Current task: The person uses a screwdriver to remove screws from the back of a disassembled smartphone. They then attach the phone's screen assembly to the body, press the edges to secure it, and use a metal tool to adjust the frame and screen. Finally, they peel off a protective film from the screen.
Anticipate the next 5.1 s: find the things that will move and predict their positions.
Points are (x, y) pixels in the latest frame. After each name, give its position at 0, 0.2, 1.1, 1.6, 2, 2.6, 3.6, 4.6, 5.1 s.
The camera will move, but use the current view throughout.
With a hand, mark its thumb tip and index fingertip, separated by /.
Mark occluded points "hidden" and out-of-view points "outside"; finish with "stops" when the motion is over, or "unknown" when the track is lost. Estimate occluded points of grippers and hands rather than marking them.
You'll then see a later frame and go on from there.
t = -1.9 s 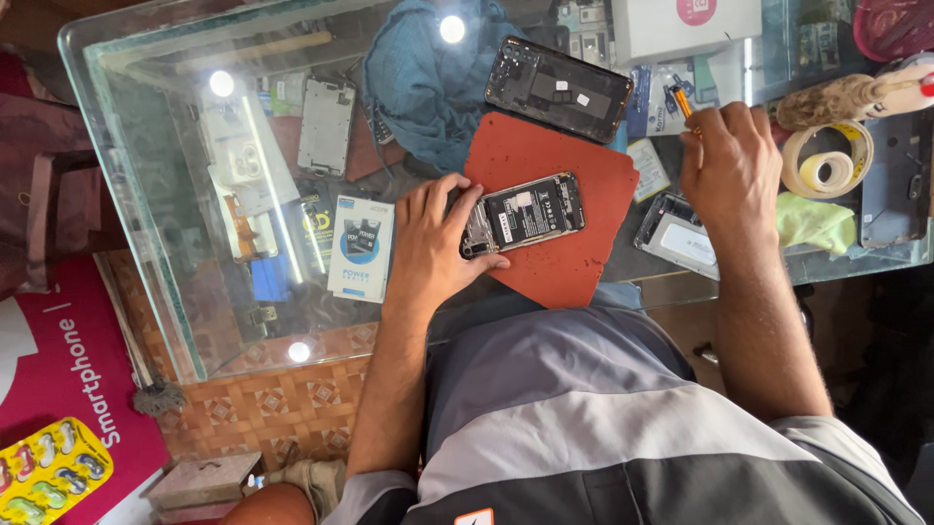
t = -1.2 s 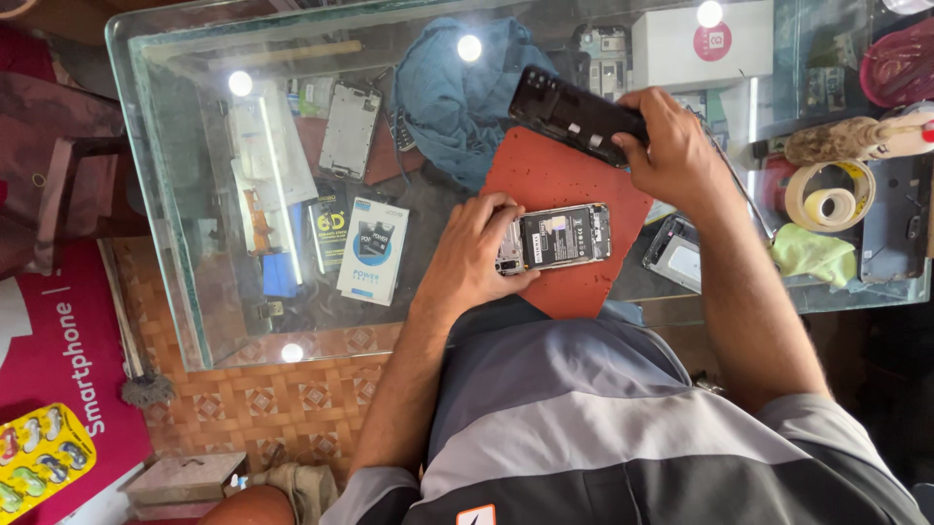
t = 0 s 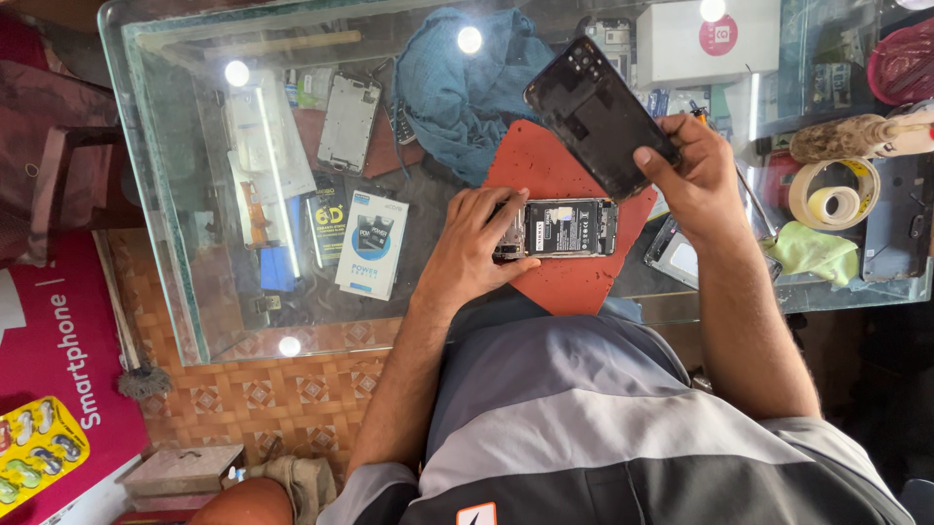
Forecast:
smartphone: (555, 229) (552, 228) (548, 227) (557, 172) (557, 188) (518, 252) (516, 247) (551, 281) (548, 285)
phone back cover: (601, 120) (587, 148) (396, 222) (425, 240) (475, 248) (515, 254) (515, 249) (551, 278) (547, 278)
left hand: (538, 267)/(524, 191) (540, 263)/(504, 177) (353, 215)/(346, 182) (385, 230)/(374, 190) (430, 234)/(429, 202) (452, 230)/(468, 205) (484, 244)/(470, 203) (536, 292)/(532, 273) (547, 290)/(540, 271)
right hand: (640, 153)/(645, 134) (633, 178)/(630, 159) (560, 263)/(551, 207) (558, 221)/(572, 127) (565, 239)/(570, 152) (531, 294)/(522, 220) (524, 290)/(515, 219) (581, 286)/(588, 266) (575, 291)/(572, 269)

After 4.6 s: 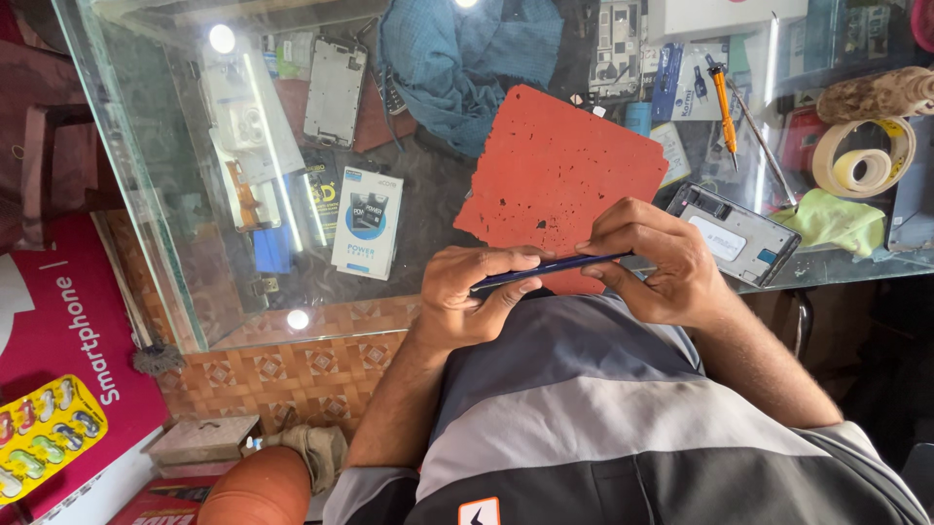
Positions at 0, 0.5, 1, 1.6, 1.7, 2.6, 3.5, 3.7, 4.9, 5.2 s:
smartphone: (552, 270) (548, 273) (532, 270) (545, 279) (552, 271) (549, 265) (573, 276) (569, 275) (580, 274) (578, 279)
phone back cover: (552, 265) (548, 264) (531, 242) (544, 255) (550, 249) (544, 240) (573, 263) (569, 265) (580, 246) (578, 250)
metal pry tool: (763, 147) (763, 147) (694, 94) (713, 166) (696, 199) (690, 261) (676, 275) (690, 310) (715, 228) (742, 258)
left hand: (536, 280)/(531, 261) (548, 278)/(541, 257) (501, 248)/(500, 241) (518, 263)/(515, 252) (526, 262)/(523, 246) (535, 254)/(529, 231) (541, 279)/(538, 263) (546, 281)/(544, 264) (560, 261)/(557, 241) (566, 268)/(562, 242)
right hand: (584, 272)/(592, 251) (578, 277)/(575, 254) (721, 125)/(727, 118) (717, 162)/(708, 154) (671, 209)/(695, 184) (591, 243)/(614, 239) (620, 274)/(622, 227) (603, 279)/(616, 256) (666, 234)/(686, 226) (642, 248)/(656, 243)

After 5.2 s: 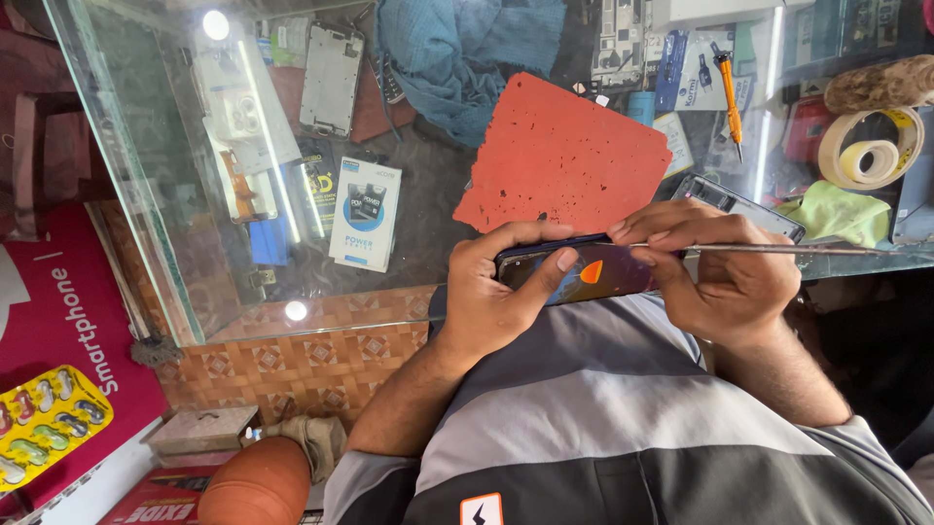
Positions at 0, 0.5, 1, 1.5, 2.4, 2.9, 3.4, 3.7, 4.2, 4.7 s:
smartphone: (581, 270) (584, 269) (584, 275) (584, 274) (596, 281) (592, 297) (604, 298) (603, 296) (611, 306) (611, 317)
phone back cover: (581, 241) (584, 235) (584, 243) (584, 241) (599, 276) (592, 294) (604, 282) (603, 281) (612, 303) (611, 316)
metal pry tool: (752, 248) (769, 273) (724, 250) (716, 352) (676, 309) (667, 330) (751, 313) (765, 332) (753, 374) (714, 382)
left hand: (569, 258)/(565, 233) (567, 251)/(563, 227) (573, 261)/(570, 235) (570, 257)/(567, 235) (581, 289)/(582, 280) (584, 310)/(589, 283) (569, 296)/(570, 270) (569, 295)/(570, 269) (585, 320)/(592, 297) (599, 331)/(599, 307)
right hand: (647, 238)/(662, 233) (630, 230)/(648, 238) (632, 236)/(647, 240) (614, 259)/(627, 269) (619, 292)/(631, 263) (618, 314)/(634, 267) (658, 324)/(671, 270) (659, 308)/(677, 281) (631, 319)/(640, 296) (623, 336)/(635, 302)

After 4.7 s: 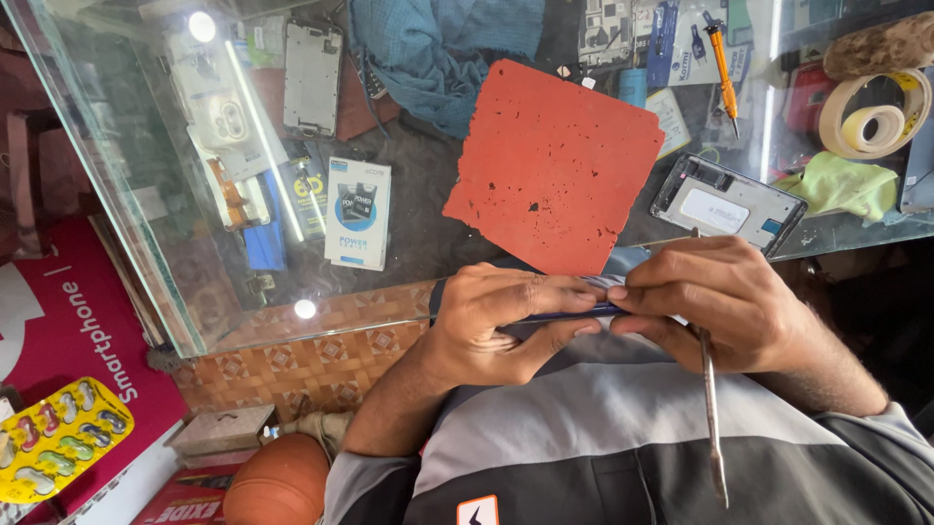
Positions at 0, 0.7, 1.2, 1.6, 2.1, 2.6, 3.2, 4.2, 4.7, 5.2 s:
smartphone: (598, 311) (597, 308) (603, 310) (597, 305) (590, 300) (593, 297) (587, 287) (611, 304) (581, 290) (555, 238)
phone back cover: (598, 309) (597, 305) (604, 309) (598, 304) (591, 297) (595, 282) (588, 270) (613, 303) (583, 289) (556, 237)
metal pry tool: (708, 372) (710, 353) (687, 371) (709, 369) (712, 384) (731, 355) (679, 317) (706, 361) (735, 349) (709, 296)
left hand: (587, 325)/(584, 302) (578, 327)/(566, 297) (593, 327)/(593, 311) (567, 317)/(560, 300) (556, 299)/(547, 289) (559, 280)/(556, 268) (566, 280)/(558, 262) (592, 317)/(604, 299) (553, 303)/(553, 272) (531, 250)/(541, 216)
right hand: (614, 328)/(623, 294) (626, 326)/(641, 285) (617, 323)/(628, 306) (616, 311)/(641, 295) (612, 321)/(627, 291) (622, 304)/(641, 251) (622, 288)/(629, 266) (619, 315)/(627, 296) (619, 303)/(652, 271) (611, 248)/(637, 185)

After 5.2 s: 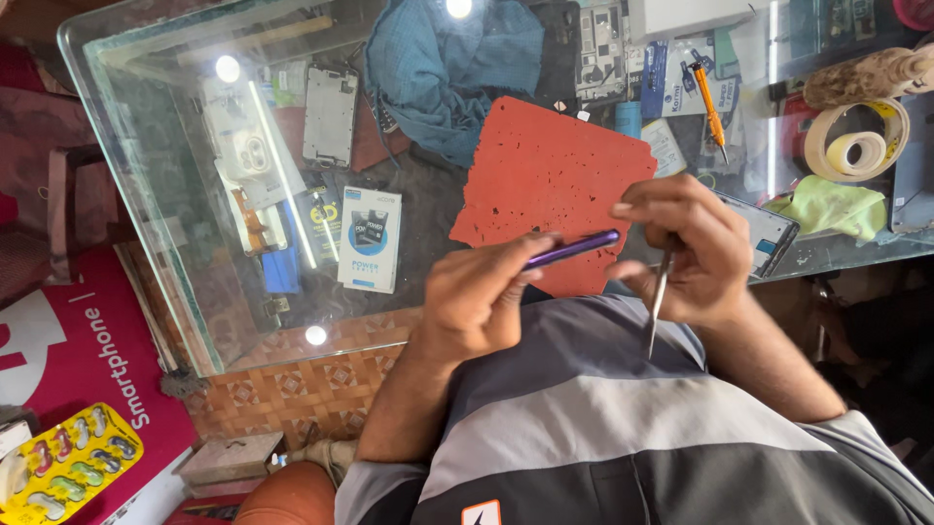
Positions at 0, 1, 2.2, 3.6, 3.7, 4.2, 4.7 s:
smartphone: (552, 255) (546, 195) (513, 206) (546, 223) stops
phone back cover: (552, 254) (547, 194) hidden hidden hidden hidden hidden
metal pry tool: (660, 289) (606, 223) (597, 118) (630, 72) stops
black SIM tray: hidden (571, 107) (571, 107) (540, 173) (512, 168) (511, 218) (530, 251)
small SIM card: (560, 106) (560, 106) (560, 106) (560, 106) (560, 106) (581, 162) (603, 222)
left hand: (529, 266)/(538, 234) (499, 219)/(507, 191) (459, 207)/(460, 194) (526, 174)/(524, 166) (503, 173)/(502, 169) (505, 220)/(499, 207) (522, 261)/(521, 249)
right hand: (604, 265)/(628, 206) (580, 192)/(585, 173) (606, 112)/(601, 91) (563, 159)/(557, 152) (577, 105)/(574, 96) (570, 111)/(573, 99) (601, 195)/(612, 190)

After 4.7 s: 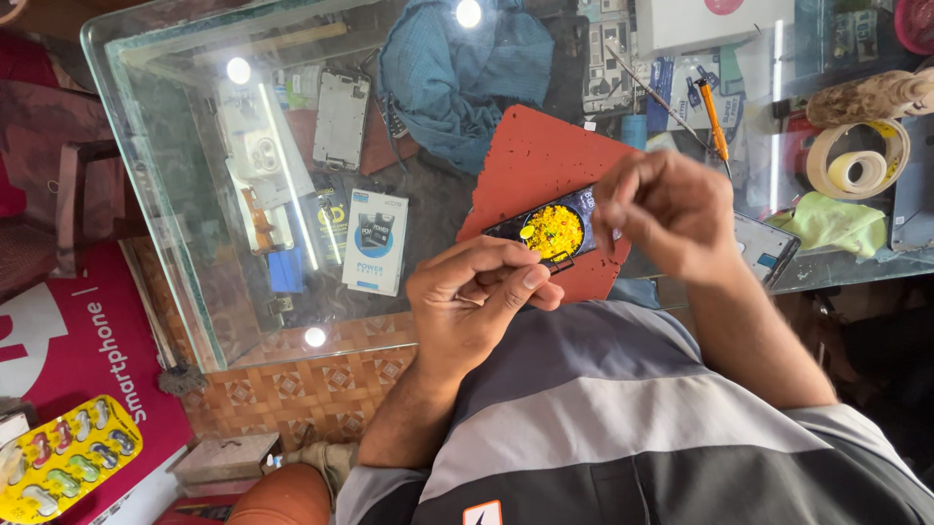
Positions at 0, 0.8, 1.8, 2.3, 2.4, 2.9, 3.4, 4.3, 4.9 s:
smartphone: (555, 232) (555, 232) (555, 232) (555, 232) (555, 232) (555, 232) (555, 232) (611, 231) (612, 249)
phone back cover: hidden hidden hidden hidden hidden hidden hidden (599, 221) (606, 239)
black SIM tray: (541, 260) (580, 265) (531, 197) (533, 190) (533, 188) (549, 191) (536, 194) (554, 218) (570, 231)
small SIM card: (614, 233) (590, 261) (530, 197) (536, 195) (538, 195) (545, 194) (532, 194) (551, 218) hidden
small white SIM card: (590, 125) (590, 125) (590, 125) (590, 125) (589, 126) (553, 193) (534, 193) (559, 219) hidden
left hand: (533, 270)/(533, 258) (561, 280)/(570, 262) (522, 204)/(524, 193) (525, 199)/(526, 188) (526, 197)/(527, 186) (539, 201)/(539, 190) (530, 199)/(530, 188) (540, 227)/(542, 211) (564, 240)/(566, 222)
right hand: (612, 207)/(623, 202) (601, 265)/(599, 246) (611, 132)/(610, 113) (600, 119)/(606, 109) (598, 123)/(606, 112) (561, 195)/(565, 183) (576, 209)/(576, 175) (628, 207)/(634, 182) (608, 227)/(619, 190)

